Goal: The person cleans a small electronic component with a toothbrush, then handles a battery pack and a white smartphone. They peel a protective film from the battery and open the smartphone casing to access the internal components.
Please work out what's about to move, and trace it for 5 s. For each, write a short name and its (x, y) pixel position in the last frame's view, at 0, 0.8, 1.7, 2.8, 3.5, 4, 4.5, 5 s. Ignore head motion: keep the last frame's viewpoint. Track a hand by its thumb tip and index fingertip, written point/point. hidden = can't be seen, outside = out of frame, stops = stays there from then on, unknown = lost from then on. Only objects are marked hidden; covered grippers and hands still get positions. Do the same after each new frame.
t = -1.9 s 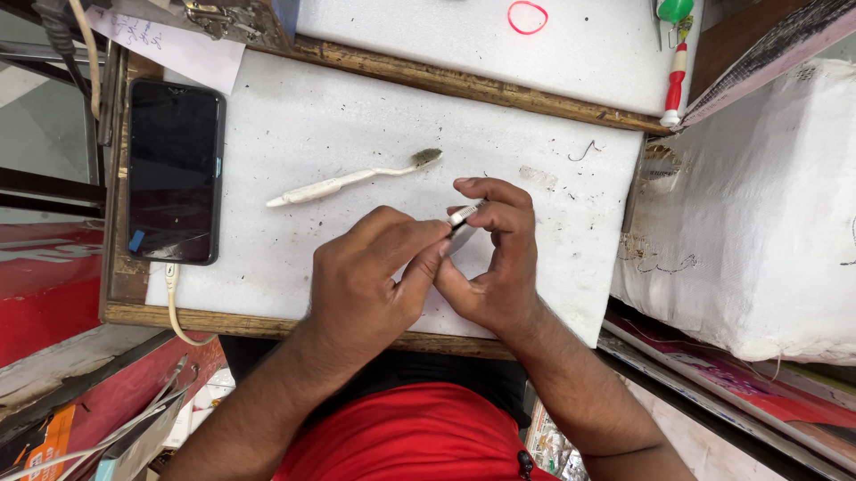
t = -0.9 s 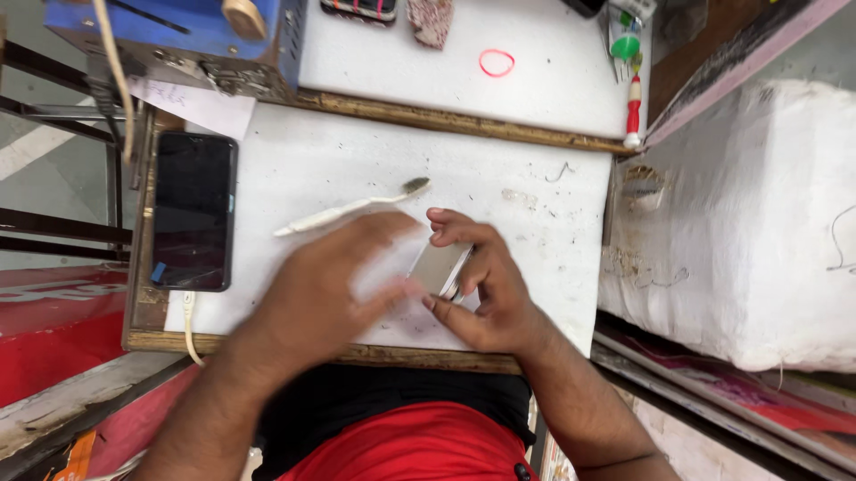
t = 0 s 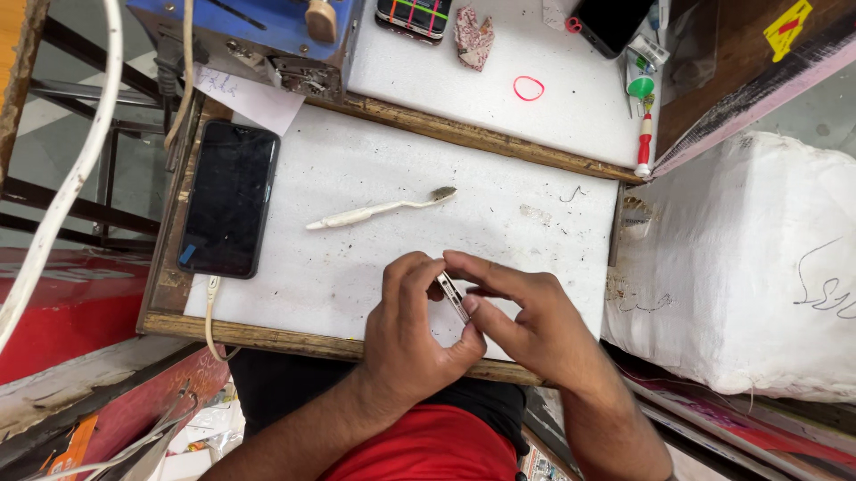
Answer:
white smartphone: (455, 298) (463, 282) (469, 306) (459, 277) (476, 276) (491, 268) (486, 263) (484, 281)
black smartphone: (230, 199) (230, 199) (230, 199) (230, 199) (230, 199) (230, 199) (235, 183) (227, 174)
left hand: (469, 318)/(437, 262) (316, 130)/(271, 98) (431, 300)/(461, 286) (437, 277)/(442, 263) (447, 300)/(446, 280) (295, 71)/(268, 56) (273, 201)/(228, 150) (256, 205)/(223, 148)
right hand: (466, 303)/(449, 256) (514, 273)/(476, 264) (506, 299)/(477, 289) (509, 273)/(479, 257) (505, 264)/(526, 259) (524, 258)/(536, 247) (533, 257)/(525, 225) (552, 230)/(525, 226)

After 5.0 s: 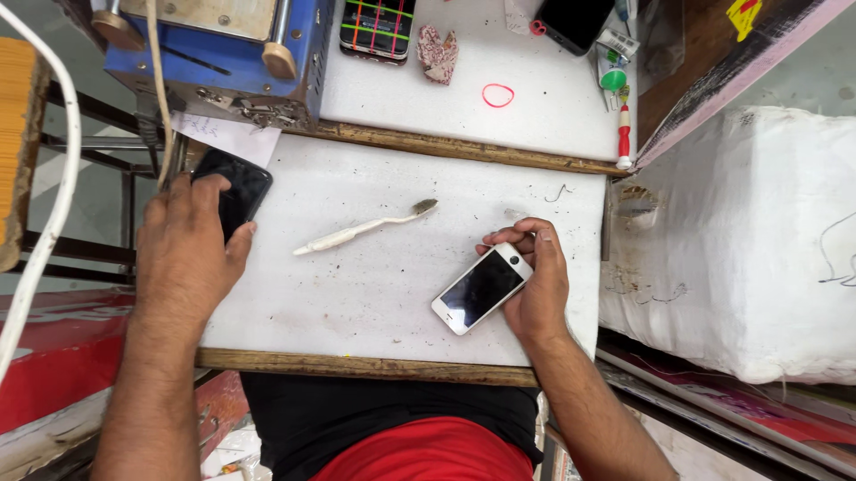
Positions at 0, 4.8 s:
white smartphone: (481, 287) (436, 263)
black smartphone: (219, 208) (209, 230)
left hand: (254, 233)/(218, 183) (198, 297)/(187, 258)

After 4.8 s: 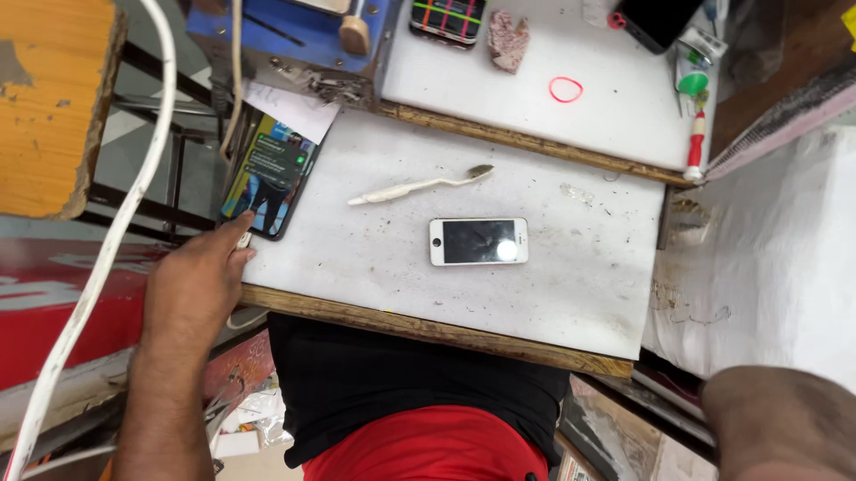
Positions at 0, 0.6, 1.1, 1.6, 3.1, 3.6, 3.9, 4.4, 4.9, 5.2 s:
white smartphone: (479, 242) (479, 242) (466, 268) (467, 271) stops
left hand: (251, 251)/(244, 213) (249, 265)/(232, 220) (419, 300)/(412, 252) (441, 304)/(431, 262) (443, 319)/(445, 266) (464, 303)/(461, 284) (468, 307)/(469, 286) (461, 310)/(460, 306) (471, 313)/(466, 306) (473, 312)/(471, 307)

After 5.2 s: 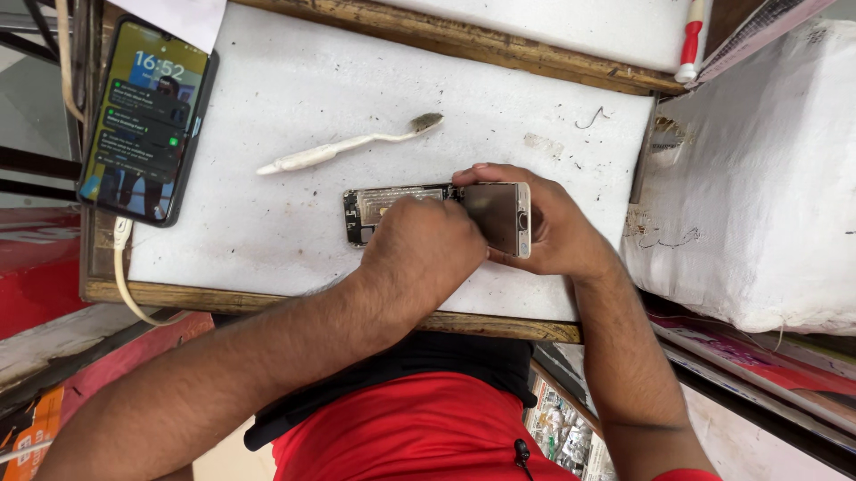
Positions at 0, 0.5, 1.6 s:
left hand: (436, 256)/(434, 251) (416, 237)/(426, 226) (419, 242)/(416, 242)
right hand: (479, 263)/(475, 172) (477, 254)/(473, 176) (481, 256)/(481, 188)

